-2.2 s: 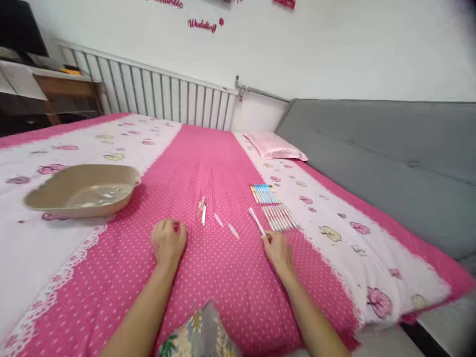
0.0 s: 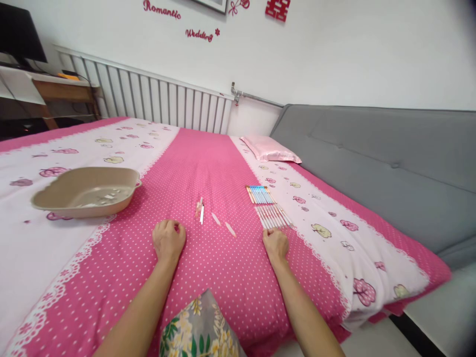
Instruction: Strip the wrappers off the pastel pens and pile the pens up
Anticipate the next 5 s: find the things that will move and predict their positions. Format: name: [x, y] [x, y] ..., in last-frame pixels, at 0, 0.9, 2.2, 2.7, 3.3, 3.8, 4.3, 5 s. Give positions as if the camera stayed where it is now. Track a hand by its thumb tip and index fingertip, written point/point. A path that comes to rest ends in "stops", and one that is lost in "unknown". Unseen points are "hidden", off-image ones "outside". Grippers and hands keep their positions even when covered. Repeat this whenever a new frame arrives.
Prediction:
left hand: [180, 225]/[180, 227] [176, 243]/[177, 242] [177, 257]/[173, 244] stops
right hand: [267, 229]/[268, 234] [269, 249]/[272, 254] [266, 273]/[275, 266] [267, 271]/[277, 264] [267, 271]/[274, 263] [267, 270]/[273, 262] stops

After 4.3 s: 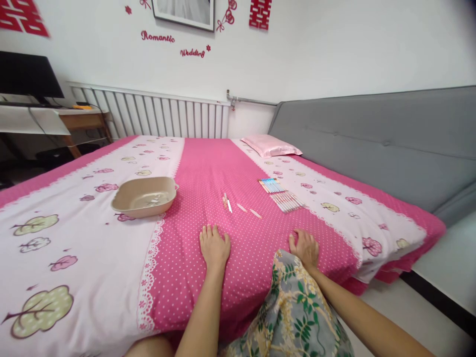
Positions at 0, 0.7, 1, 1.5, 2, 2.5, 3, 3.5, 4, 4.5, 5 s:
translucent pink pen front section: [256, 213] [256, 213] [256, 213] [256, 213] [256, 213] [256, 213] [256, 213] [246, 204] [226, 188] [217, 187] [218, 188]
right hand: [292, 236]/[295, 231] [291, 236]/[292, 231] [290, 235]/[291, 231] [287, 233]/[287, 229] [282, 233]/[282, 227] [282, 234]/[281, 228] [279, 229]/[281, 228] [247, 209]/[245, 204] [226, 192]/[227, 189] [231, 198]/[232, 198] [229, 200]/[228, 195]

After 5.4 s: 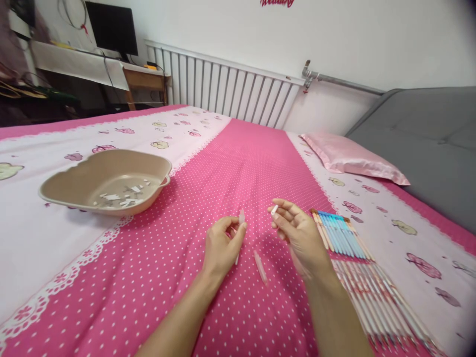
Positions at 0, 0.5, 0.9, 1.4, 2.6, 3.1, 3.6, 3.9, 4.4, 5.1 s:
translucent pink pen front section: [242, 218] [248, 228] [253, 231] [253, 233] [222, 215] [224, 215] [228, 216] [231, 216] [250, 233] [252, 240]
white pen refill: [274, 210] [290, 204] [286, 204] [280, 204] [218, 201] [222, 202] [226, 203] [229, 203] [256, 219] [261, 229]
pink patterned pen barrel: [241, 225] [241, 225] [241, 225] [241, 225] [241, 225] [245, 229] [249, 228] [259, 213] [286, 204] [282, 203]
white pen refill: [237, 259] [237, 259] [237, 259] [237, 259] [237, 259] [247, 258] stops
left hand: [246, 224]/[244, 227] [250, 230]/[247, 233] [254, 233]/[252, 236] [254, 235]/[253, 237] [225, 215]/[226, 216] [229, 217]/[230, 220] [234, 218]/[234, 222] [236, 220]/[237, 225] [252, 235]/[251, 241] [254, 242]/[253, 247]
right hand: [272, 212]/[274, 202] [287, 206]/[280, 197] [286, 207]/[313, 181] [277, 211]/[300, 186] [249, 228]/[241, 219] [244, 234]/[243, 234] [252, 229]/[248, 229] [262, 218]/[256, 219] [287, 203]/[284, 204] [284, 204]/[281, 205]

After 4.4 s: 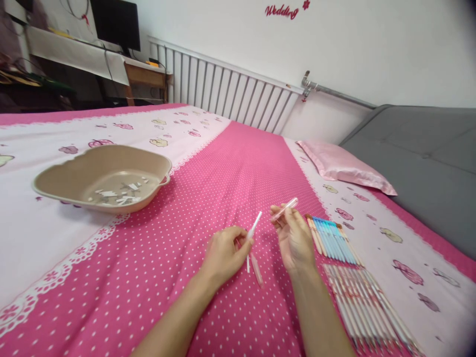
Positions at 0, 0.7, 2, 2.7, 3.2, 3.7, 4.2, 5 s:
white pen refill: [256, 222] [261, 231] hidden hidden hidden hidden hidden hidden
pink patterned pen barrel: [285, 208] [282, 207] [263, 207] [262, 207] [265, 209] [261, 204] [265, 207] [261, 204]
right hand: [286, 207]/[283, 208] [283, 208]/[280, 209] [256, 218]/[255, 213] [257, 219]/[255, 210] [256, 220]/[258, 218] [262, 215]/[258, 203] [257, 220]/[257, 207] [258, 219]/[257, 203]

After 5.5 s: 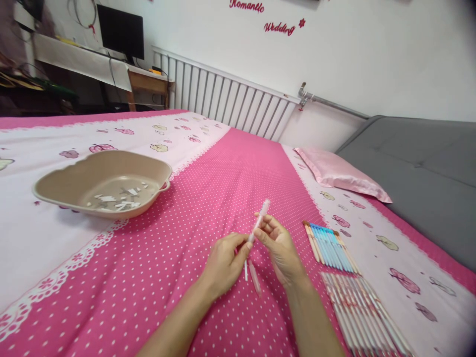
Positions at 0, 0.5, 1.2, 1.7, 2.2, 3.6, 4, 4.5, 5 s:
translucent pink pen front section: [251, 238] [250, 236] [250, 236] [250, 237] [251, 236] [252, 244] [248, 246] [230, 228] [287, 334]
pink patterned pen barrel: [263, 212] [261, 211] [260, 211] [261, 212] [262, 212] [259, 216] [255, 219] [219, 199] [252, 256]
left hand: [252, 242]/[253, 253] [250, 239]/[253, 251] [250, 240]/[253, 249] [250, 240]/[254, 248] [251, 240]/[254, 251] [258, 250]/[253, 255] [256, 252]/[244, 257] [240, 227]/[238, 230] [261, 295]/[252, 262]
right hand: [255, 229]/[256, 215] [256, 228]/[256, 214] [258, 226]/[257, 211] [260, 224]/[258, 211] [256, 227]/[258, 213] [254, 232]/[254, 215] [250, 234]/[250, 217] [240, 237]/[238, 228] [284, 315]/[274, 296]

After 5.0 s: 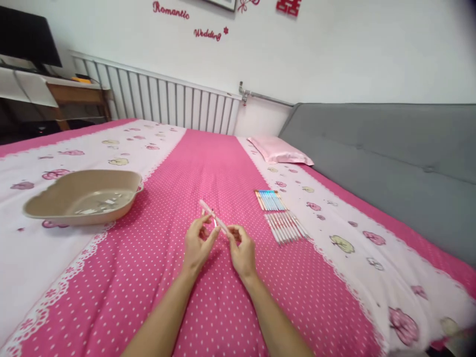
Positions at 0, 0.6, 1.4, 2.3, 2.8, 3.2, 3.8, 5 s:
translucent pink pen front section: [225, 229] [280, 264] [275, 250] [273, 237] stops
pink patterned pen barrel: [207, 209] [267, 242] [264, 230] [267, 223] stops
left hand: [217, 226]/[212, 217] [146, 270]/[139, 247] [144, 267]/[136, 248] [144, 266]/[136, 247] [144, 266]/[136, 248] [143, 268]/[135, 249] [142, 269]/[135, 250] [182, 224]/[187, 214]
right hand: [230, 232]/[227, 228] [281, 268]/[283, 265] [279, 254]/[278, 258] [276, 243]/[276, 247] [260, 249]/[264, 258] [259, 249]/[263, 258] [250, 246]/[252, 248] [212, 223]/[216, 220]

